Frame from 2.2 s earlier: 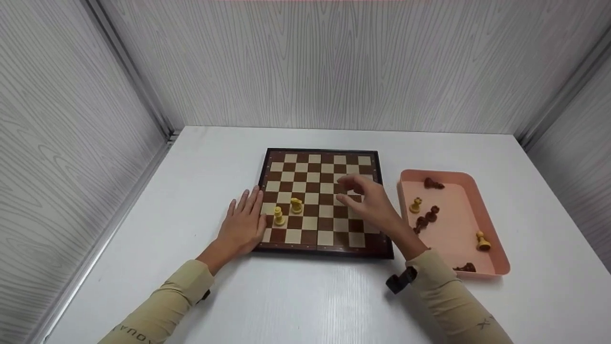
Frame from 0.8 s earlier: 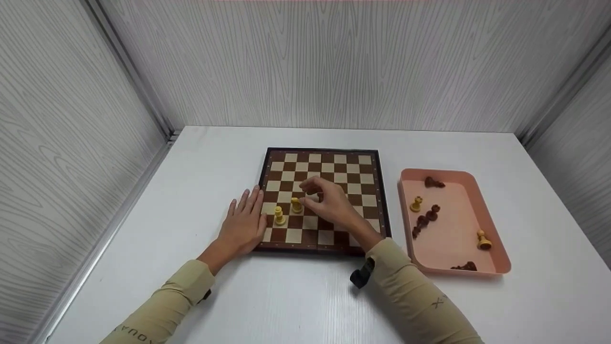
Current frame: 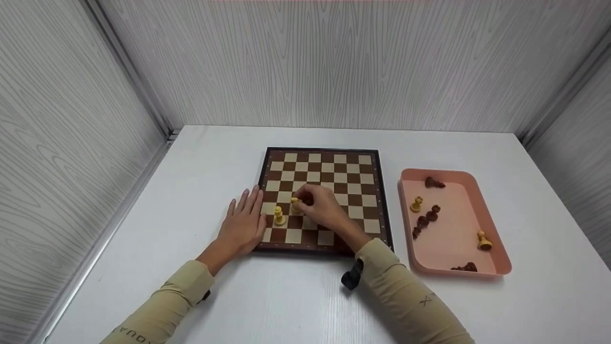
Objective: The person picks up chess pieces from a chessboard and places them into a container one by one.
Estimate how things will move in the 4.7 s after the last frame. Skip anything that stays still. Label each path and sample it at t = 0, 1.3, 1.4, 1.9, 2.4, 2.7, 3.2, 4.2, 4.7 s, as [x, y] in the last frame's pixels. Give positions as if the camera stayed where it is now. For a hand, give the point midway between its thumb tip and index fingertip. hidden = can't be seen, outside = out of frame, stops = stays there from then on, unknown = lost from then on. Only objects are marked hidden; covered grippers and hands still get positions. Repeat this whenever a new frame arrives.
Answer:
yellow chess knight: [296, 204] [311, 197] [316, 197] [339, 196] [366, 197] [382, 198] [408, 201] [449, 220] [426, 253]
right hand: [290, 198] [305, 190] [309, 190] [332, 188] [360, 188] [375, 190] [401, 192] [444, 211] [441, 211]

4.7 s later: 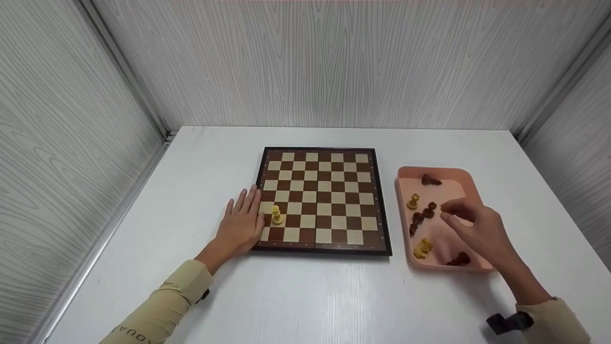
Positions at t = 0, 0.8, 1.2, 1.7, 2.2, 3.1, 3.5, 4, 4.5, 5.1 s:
yellow chess rook: [277, 215] [277, 215] [277, 215] [277, 215] [277, 215] [277, 215] [277, 215] [276, 215] [276, 210] [289, 206]
right hand: [437, 207] [403, 198] [384, 194] [353, 195] [331, 197] [296, 201] [282, 203] [271, 206] [269, 201] [282, 199]

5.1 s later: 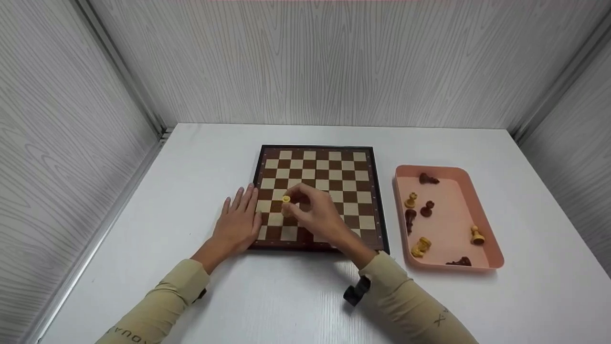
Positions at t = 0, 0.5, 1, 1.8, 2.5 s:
yellow chess rook: [286, 205] [315, 203] [345, 201] [404, 209] [437, 217]
right hand: [279, 198] [308, 194] [340, 192] [400, 199] [433, 208]

